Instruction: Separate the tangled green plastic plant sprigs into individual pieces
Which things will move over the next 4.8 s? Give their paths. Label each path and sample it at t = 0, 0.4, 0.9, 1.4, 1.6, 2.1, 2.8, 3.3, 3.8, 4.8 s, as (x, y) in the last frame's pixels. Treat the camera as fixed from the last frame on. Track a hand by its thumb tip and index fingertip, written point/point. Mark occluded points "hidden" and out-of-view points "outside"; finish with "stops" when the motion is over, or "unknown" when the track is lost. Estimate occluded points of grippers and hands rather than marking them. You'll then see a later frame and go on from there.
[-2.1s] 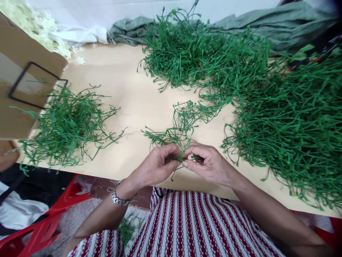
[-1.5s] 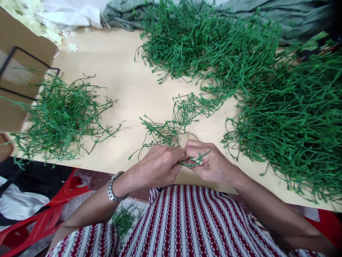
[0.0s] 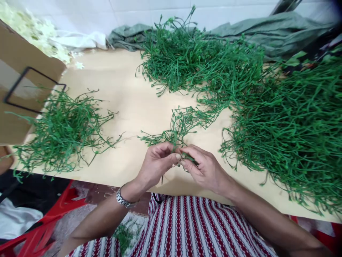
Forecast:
branched green plastic sprig: (172, 145) (173, 149) (171, 147) (174, 149) (176, 148) (177, 147) (176, 140) (180, 132) (183, 120) (179, 113)
bunch of separated green plastic pieces: (190, 158) (194, 161) (192, 160) (195, 162) (198, 162) (200, 163) (230, 149) (196, 137) (198, 130) (208, 124)
left hand: (184, 156)/(178, 158) (184, 161)/(179, 157) (181, 161)/(181, 166) (179, 164)/(183, 171) (183, 163)/(185, 170) (184, 164)/(179, 172) (178, 161)/(172, 170) (188, 140)/(187, 149) (190, 124)/(187, 131) (186, 105)/(189, 106)
right hand: (181, 160)/(177, 156) (185, 162)/(182, 163) (184, 162)/(178, 156) (184, 166)/(180, 166) (188, 164)/(183, 167) (191, 167)/(191, 169) (227, 152)/(225, 158) (190, 138)/(188, 142) (193, 131)/(186, 131) (199, 124)/(195, 121)

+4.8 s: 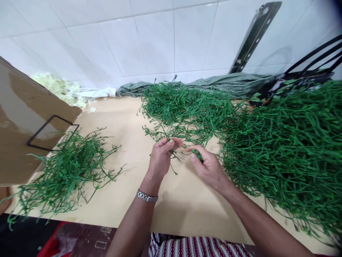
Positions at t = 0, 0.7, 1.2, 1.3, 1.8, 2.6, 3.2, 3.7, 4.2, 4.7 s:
branched green plastic sprig: (173, 146) (176, 154) (170, 159) (166, 159) (182, 164) (187, 162) (187, 166) (189, 163) (187, 165) (184, 171)
bunch of separated green plastic pieces: (197, 154) (206, 150) (195, 171) (202, 176) (210, 151) (198, 157) (196, 159) (199, 158) (197, 159) (195, 162)
left hand: (177, 141)/(179, 141) (156, 160)/(154, 156) (171, 158)/(170, 158) (168, 157)/(167, 159) (170, 168)/(178, 162) (183, 158)/(189, 154) (187, 160)/(188, 161) (185, 159)/(188, 163) (184, 159)/(185, 163) (189, 166)/(186, 170)
right hand: (190, 155)/(187, 152) (195, 151)/(193, 149) (187, 171)/(184, 165) (196, 176)/(192, 172) (197, 150)/(195, 147) (191, 160)/(188, 154) (187, 165)/(184, 152) (191, 160)/(190, 159) (189, 162)/(186, 159) (192, 164)/(189, 162)

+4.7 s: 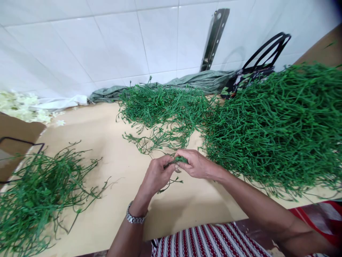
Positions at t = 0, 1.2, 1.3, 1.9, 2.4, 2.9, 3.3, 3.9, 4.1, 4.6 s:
branched green plastic sprig: (172, 171) (170, 176) (169, 176) (151, 168) (156, 171) (164, 172) (164, 169) stops
left hand: (176, 165)/(174, 169) (169, 157)/(169, 166) (169, 156)/(168, 166) (148, 144)/(147, 150) (152, 151)/(149, 156) (162, 151)/(162, 157) (159, 161)/(157, 152) (166, 175)/(166, 183) (166, 175)/(167, 183) (172, 166)/(165, 173)
right hand: (179, 163)/(176, 162) (170, 171)/(168, 167) (169, 170)/(169, 170) (176, 167)/(176, 172) (213, 154)/(215, 139) (218, 159)/(211, 151) (173, 165)/(173, 171) (171, 172)/(164, 163) (171, 174)/(159, 163) (171, 168)/(169, 171)

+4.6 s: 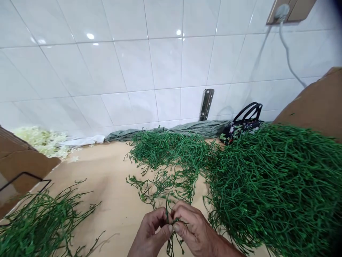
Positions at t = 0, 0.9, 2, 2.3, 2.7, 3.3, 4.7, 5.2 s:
branched green plastic sprig: (170, 225) (175, 212) (174, 227) (173, 229) (175, 230) (174, 251) (162, 223) (164, 232)
bunch of separated green plastic pieces: hidden hidden hidden hidden hidden outside (178, 219) (178, 230)
left hand: (177, 223)/(169, 232) (181, 209)/(174, 216) (181, 226)/(169, 234) (176, 227)/(168, 239) (177, 227)/(169, 239) (167, 246)/outside (163, 219)/(163, 225) (167, 230)/(166, 227)
right hand: (176, 226)/(174, 229) (180, 205)/(178, 209) (181, 221)/(179, 225) (179, 232)/(180, 239) (175, 236)/(179, 237) (190, 254)/outside (170, 228)/(163, 218) (168, 233)/(167, 233)

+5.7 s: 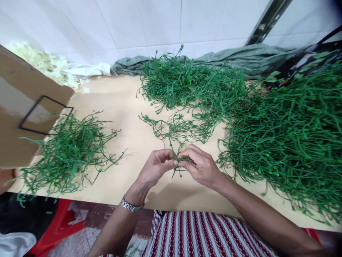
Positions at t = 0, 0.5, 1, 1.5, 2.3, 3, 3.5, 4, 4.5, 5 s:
branched green plastic sprig: (175, 158) (177, 158) (178, 157) (176, 186) (167, 161) (169, 154) (171, 158) (170, 156) (168, 161) (148, 159)
bunch of separated green plastic pieces: (187, 160) (185, 155) (185, 158) (198, 184) (205, 164) (189, 160) (188, 161) (184, 165) (184, 176) (206, 158)
left hand: (180, 163)/(175, 165) (180, 159)/(176, 163) (179, 160)/(175, 165) (181, 189)/(175, 195) (173, 160)/(165, 163) (176, 154)/(175, 157) (177, 161)/(176, 163) (175, 159)/(173, 160) (174, 161)/(171, 160) (150, 157)/(148, 160)
right hand: (179, 162)/(180, 162) (179, 158)/(177, 155) (182, 158)/(182, 163) (190, 185)/(189, 194) (203, 162)/(200, 169) (178, 162)/(179, 161) (175, 165)/(175, 158) (175, 164)/(179, 170) (178, 176)/(183, 182) (197, 158)/(194, 162)

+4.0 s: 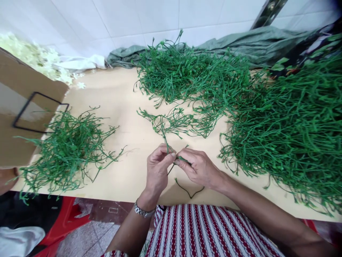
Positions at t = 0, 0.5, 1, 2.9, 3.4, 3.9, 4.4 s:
branched green plastic sprig: (170, 152) (168, 157) (147, 156) hidden hidden hidden hidden
bunch of separated green plastic pieces: (185, 161) (185, 173) (208, 153) hidden hidden hidden hidden
tangled green plastic sprig: (167, 121) (167, 121) (167, 121) (167, 121) (165, 122) (164, 147) (166, 150)
left hand: (176, 155)/(173, 156) (175, 157)/(171, 156) (149, 154)/(147, 157) (140, 138)/(142, 134) (158, 132)/(161, 134) (157, 162)/(164, 161) (152, 139)/(156, 142)
right hand: (176, 160)/(179, 166) (179, 172)/(184, 178) (198, 154)/(195, 158) (259, 147)/(261, 128) (252, 145)/(245, 140) (184, 152)/(180, 155) (185, 158)/(181, 157)

